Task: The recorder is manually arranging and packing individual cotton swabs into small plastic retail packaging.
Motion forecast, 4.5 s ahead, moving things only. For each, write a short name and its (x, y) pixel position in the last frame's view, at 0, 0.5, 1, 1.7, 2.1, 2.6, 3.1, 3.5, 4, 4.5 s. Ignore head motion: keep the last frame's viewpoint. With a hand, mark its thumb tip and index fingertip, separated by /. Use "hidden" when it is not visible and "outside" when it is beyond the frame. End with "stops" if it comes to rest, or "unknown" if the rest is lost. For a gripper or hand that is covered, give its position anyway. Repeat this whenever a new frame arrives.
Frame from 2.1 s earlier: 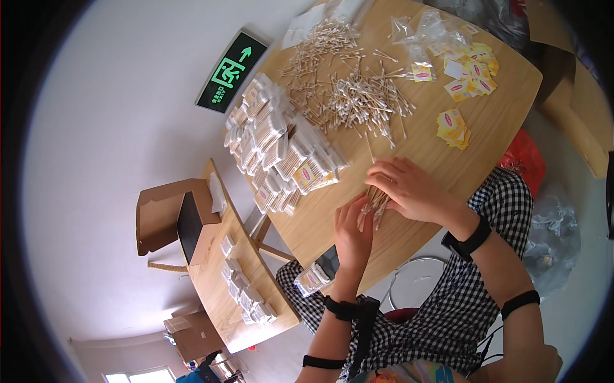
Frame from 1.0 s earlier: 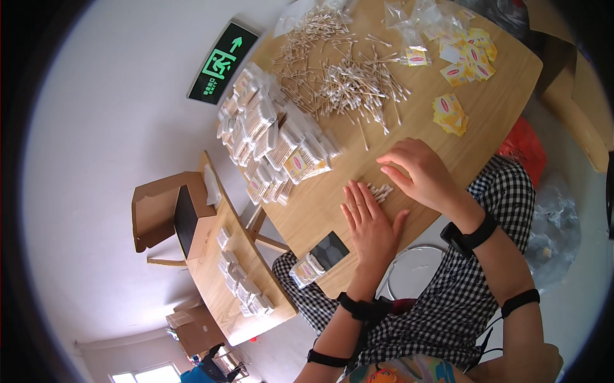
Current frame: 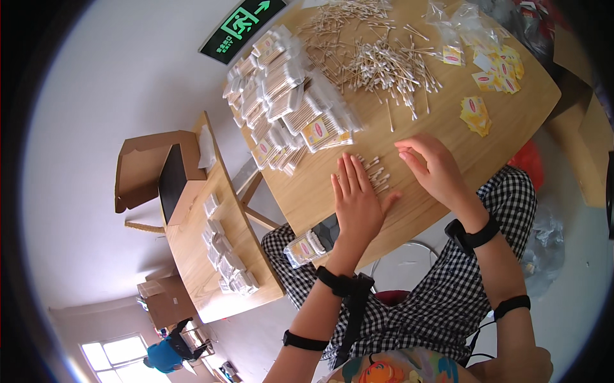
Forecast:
bunch of cotton swabs: (370, 175) (379, 202) (368, 201) (365, 202) (364, 202) (364, 202) (371, 205) (366, 209) stops
left hand: (397, 192)/(351, 158) (415, 229)/(370, 187) (327, 221)/(308, 201) (343, 230)/(326, 208) (324, 210)/(311, 192) unknown
right hand: (402, 154)/(400, 145) (389, 162)/(384, 158) (397, 161)/(381, 153) (390, 171)/(376, 159) (393, 168)/(377, 154) (384, 167)/(368, 153) (418, 153)/(393, 144) (402, 174)/(382, 160) (391, 171)/(373, 155) (398, 167)/(379, 153)

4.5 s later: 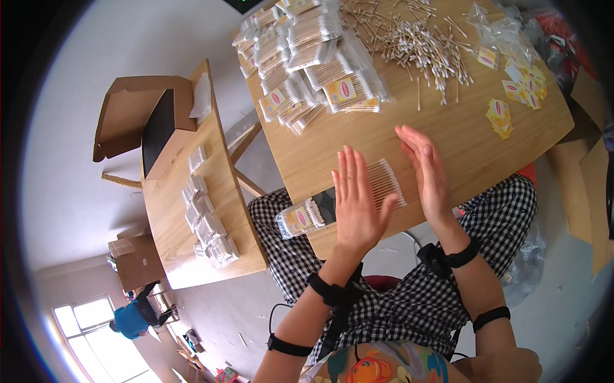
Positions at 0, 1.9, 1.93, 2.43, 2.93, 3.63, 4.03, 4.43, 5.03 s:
bunch of cotton swabs: (382, 186) hidden hidden (390, 186) (390, 186) (390, 187) (390, 187) (389, 189) (389, 200)
right hand: (425, 146)/(403, 129) (415, 180)/(410, 190) (415, 180)/(410, 190) (413, 174)/(408, 185) (412, 173)/(406, 180) (415, 171)/(406, 176) (410, 168)/(402, 172) (401, 170)/(397, 170) (417, 148)/(416, 137)

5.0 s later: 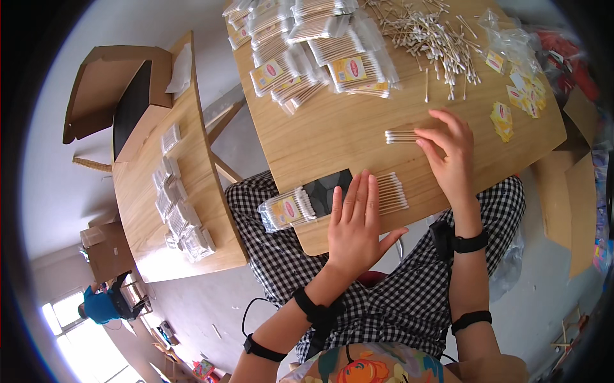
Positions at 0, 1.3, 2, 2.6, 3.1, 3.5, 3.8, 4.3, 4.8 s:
bunch of cotton swabs: (388, 193) hidden (335, 192) (337, 190) (337, 191) (341, 191) (338, 190) (331, 194) (319, 200)
clear swab packet with yellow label: (286, 210) (286, 210) (298, 207) (267, 214) (239, 220) (239, 220) (239, 220) (283, 209) (286, 208)

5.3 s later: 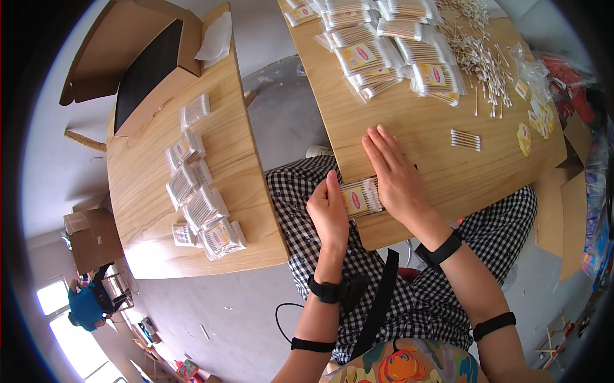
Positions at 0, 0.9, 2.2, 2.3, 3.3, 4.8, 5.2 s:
bunch of cotton swabs: hidden hidden (468, 165) (468, 165) (459, 156) (451, 150) (455, 146)
left hand: (331, 171)/(341, 195) (323, 176)/(322, 186) (455, 169)/(465, 162) (454, 170)/(464, 160) (449, 169)/(450, 125) (433, 157)/(444, 133) (466, 170)/(445, 127)
right hand: (380, 167)/(369, 137) (402, 157)/(378, 138) (481, 143)/(489, 137) (481, 142)/(488, 136) (469, 158)/(466, 146) (460, 163)/(466, 154) (477, 151)/(484, 144)

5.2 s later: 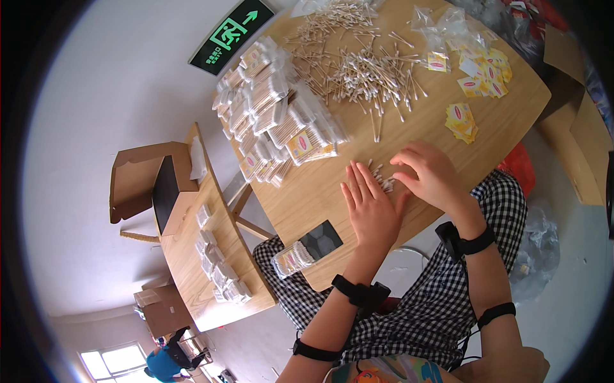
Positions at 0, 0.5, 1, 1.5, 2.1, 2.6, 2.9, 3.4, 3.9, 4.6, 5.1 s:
bunch of cotton swabs: (380, 178) (371, 181) (371, 183) (372, 185) (377, 207) (373, 212) (378, 198) (377, 198) (373, 193) (359, 201) (359, 205)
right hand: (398, 174)/(400, 165) (397, 168)/(397, 162) (394, 167)/(395, 160) (393, 168)/(391, 162) (382, 181)/(379, 178) (377, 188)/(371, 188) (395, 172)/(390, 173) (387, 176)/(382, 173) (387, 177)/(383, 170) (383, 164)/(368, 150) (385, 175)/(368, 159)

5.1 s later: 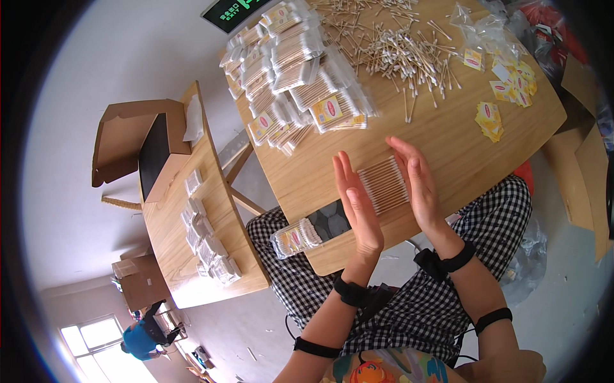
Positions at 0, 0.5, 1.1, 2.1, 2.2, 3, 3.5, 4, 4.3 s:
left hand: (345, 191)/(332, 157) (348, 197)/(324, 165) (416, 207)/(370, 160) unknown
right hand: (415, 157)/(393, 139) (426, 152)/(401, 135) (421, 183)/(417, 194) (418, 184)/(414, 192) (419, 184)/(414, 191) (418, 177)/(411, 182) stops

